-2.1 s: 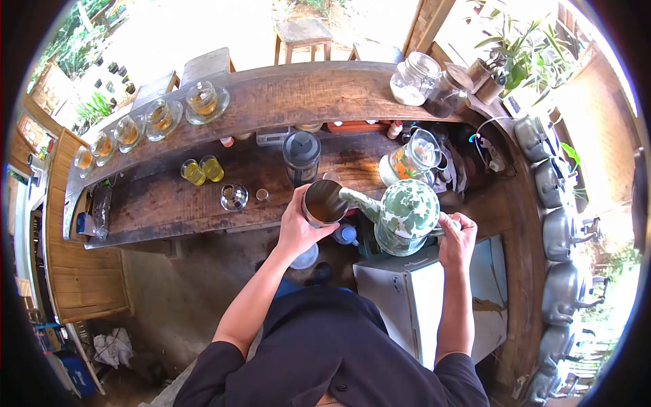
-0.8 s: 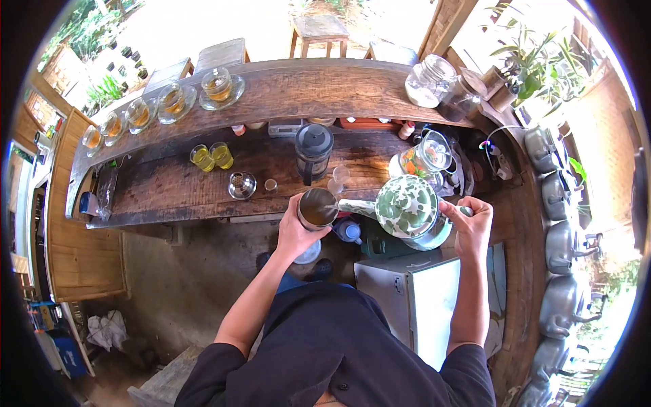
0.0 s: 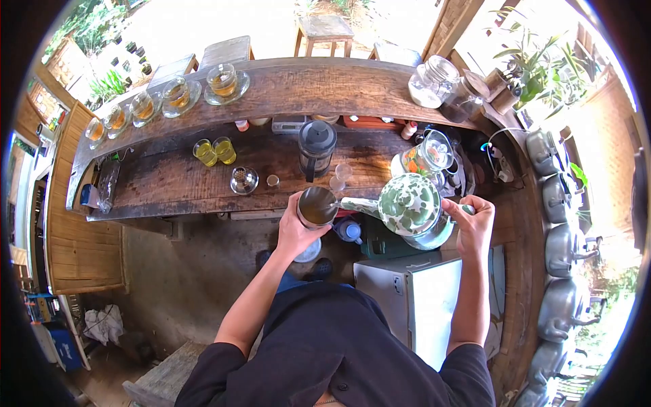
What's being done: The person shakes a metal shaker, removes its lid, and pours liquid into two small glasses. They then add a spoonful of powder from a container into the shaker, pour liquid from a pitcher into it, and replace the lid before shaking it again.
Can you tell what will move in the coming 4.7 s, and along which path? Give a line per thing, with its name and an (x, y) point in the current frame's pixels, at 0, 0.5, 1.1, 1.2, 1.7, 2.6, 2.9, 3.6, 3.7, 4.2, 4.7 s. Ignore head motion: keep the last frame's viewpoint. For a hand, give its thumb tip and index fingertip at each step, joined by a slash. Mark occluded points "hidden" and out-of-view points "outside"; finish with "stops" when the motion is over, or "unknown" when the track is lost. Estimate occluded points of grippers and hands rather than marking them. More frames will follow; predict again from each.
green and white mottled teapot: (412, 209) (411, 213) (410, 214) (410, 214) (411, 213) (410, 211) (409, 213) (403, 192) (402, 182) (385, 155) (376, 147)
steel cocktail shaker cup: (317, 207) (317, 212) (317, 214) (318, 214) (320, 212) (323, 210) (328, 206) (322, 193) (319, 194) (306, 203) (294, 203)
right hand: (442, 199)/(462, 218) (441, 203)/(462, 219) (439, 203)/(461, 221) (440, 203)/(461, 220) (440, 201)/(462, 219) (437, 199)/(457, 218) (433, 203)/(452, 221) (436, 200)/(439, 223) (434, 192)/(435, 213) (413, 161)/(412, 180) (403, 152)/(399, 165)

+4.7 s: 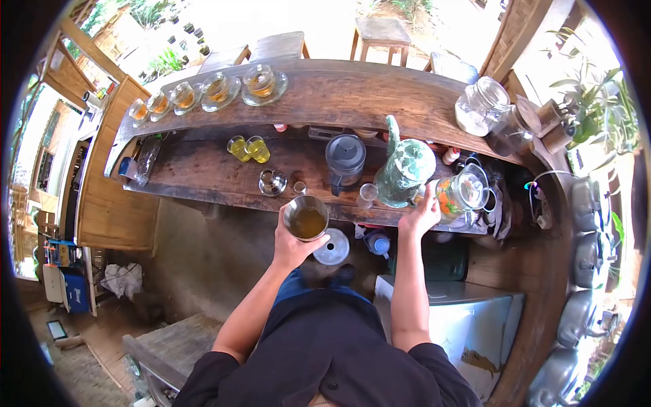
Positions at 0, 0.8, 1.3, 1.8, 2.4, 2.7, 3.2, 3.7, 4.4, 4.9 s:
steel cocktail shaker cup: (306, 219) (221, 196) (217, 176) (225, 177) (226, 181) (225, 180) (221, 180) (219, 178) (209, 176) (214, 173)
steel shaker strainer lid: (272, 182) (272, 182) (270, 179) (233, 172) (218, 171) stops
left hand: (327, 236)/(301, 205) (238, 212)/(220, 185) (223, 193)/(214, 166) (232, 194)/(222, 165) (233, 194)/(226, 165) (233, 193)/(226, 163) (231, 191)/(223, 161) (229, 192)/(223, 160) (211, 194)/(215, 154) (214, 191)/(224, 161)
right hand: (432, 184)/(426, 197) (357, 211)/(367, 208) (263, 186)/(277, 165) (225, 174)/(235, 158) (203, 173)/(213, 156) (206, 175)/(214, 158) (205, 174)/(214, 159) stops

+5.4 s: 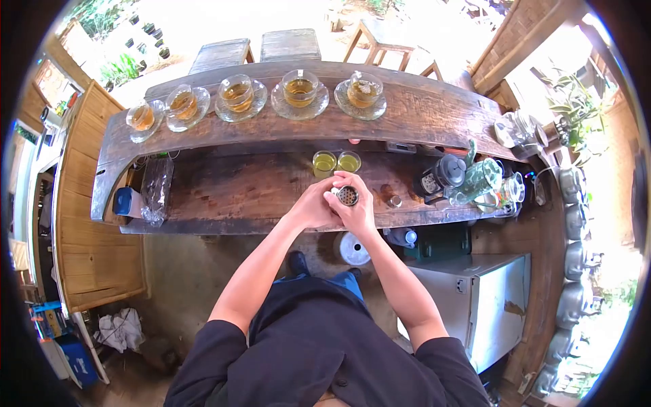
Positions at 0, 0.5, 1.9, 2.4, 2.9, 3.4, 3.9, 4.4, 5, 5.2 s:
steel cocktail shaker cup: (337, 200) (338, 201) (342, 204) (339, 205) (340, 206) (339, 206) (384, 250) (470, 367) outside (436, 384)
steel shaker strainer lid: (346, 195) (348, 197) (346, 200) (341, 200) (342, 201) (345, 199) (434, 258) (503, 380) outside (461, 382)
small steel shaker cap: (396, 201) (396, 201) (353, 197) (352, 196) (352, 195) (352, 195) (458, 263) (509, 384) outside (475, 379)
left hand: (346, 218)/(346, 184) (345, 218)/(347, 186) (354, 222)/(354, 188) (353, 221)/(351, 191) (354, 222)/(351, 190) (347, 226)/(337, 186) (365, 260)/(371, 219) (440, 367)/(465, 341) outside (421, 380)/(438, 368)
right hand: (329, 195)/(338, 186) (330, 196)/(339, 188) (348, 210)/(345, 185) (339, 195)/(349, 188) (338, 198)/(346, 192) (328, 219)/(364, 179) (394, 280)/(446, 233) (475, 403)/(520, 360) outside (441, 405)/(479, 376)

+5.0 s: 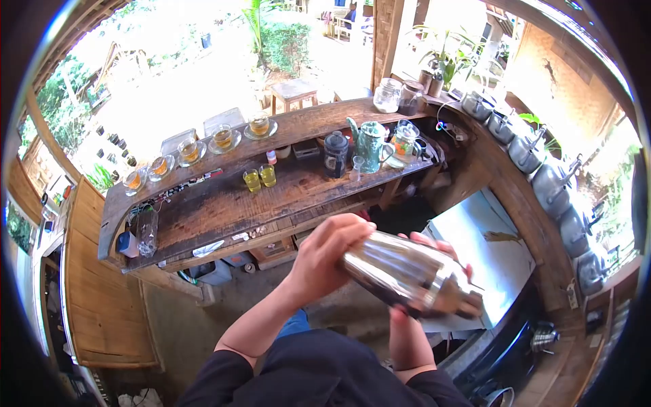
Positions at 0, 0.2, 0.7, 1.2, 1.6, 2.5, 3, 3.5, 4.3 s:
steel cocktail shaker cup: (390, 270) (355, 258) (360, 261) (358, 264) (343, 264) (336, 265) (324, 271) (289, 278) (238, 268)
steel shaker strainer lid: (445, 292) (390, 252) (398, 260) (399, 268) (378, 261) (374, 266) (354, 272) (306, 272) (263, 257)
small steel shaker cap: (470, 304) (411, 248) (423, 257) (424, 270) (404, 258) (398, 265) (376, 271) (322, 267) (279, 247)
left hand: (359, 253)/(365, 225) (353, 273)/(348, 242) (358, 274)/(353, 241) (353, 275)/(347, 245) (344, 278)/(337, 249) (344, 278)/(335, 249) (333, 285)/(320, 258) (297, 290)/(283, 268) (246, 282)/(229, 260)
right hand: (378, 314)/(462, 256) (364, 269)/(404, 237) (368, 279)/(415, 239) (360, 294)/(416, 248) (350, 285)/(395, 242) (338, 294)/(387, 247) (320, 296)/(372, 252) (287, 290)/(316, 254) (236, 272)/(270, 242)

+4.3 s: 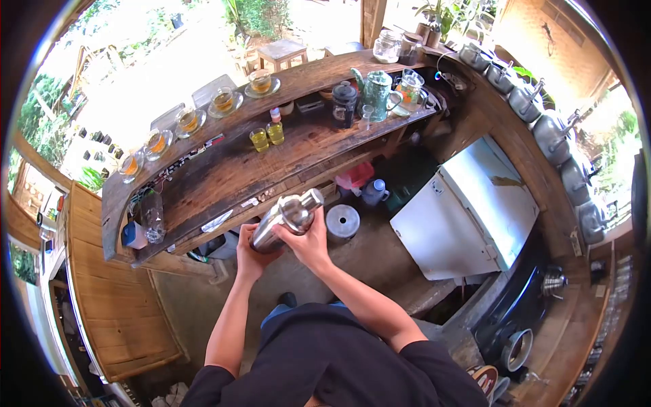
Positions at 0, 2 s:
steel cocktail shaker cup: (271, 230) (249, 327)
steel shaker strainer lid: (296, 213) (306, 376)
small steel shaker cap: (312, 199) (331, 403)
left hand: (280, 244)/(257, 224) (243, 302)/(233, 284)
right hand: (273, 233)/(303, 195) (243, 359)/(321, 356)

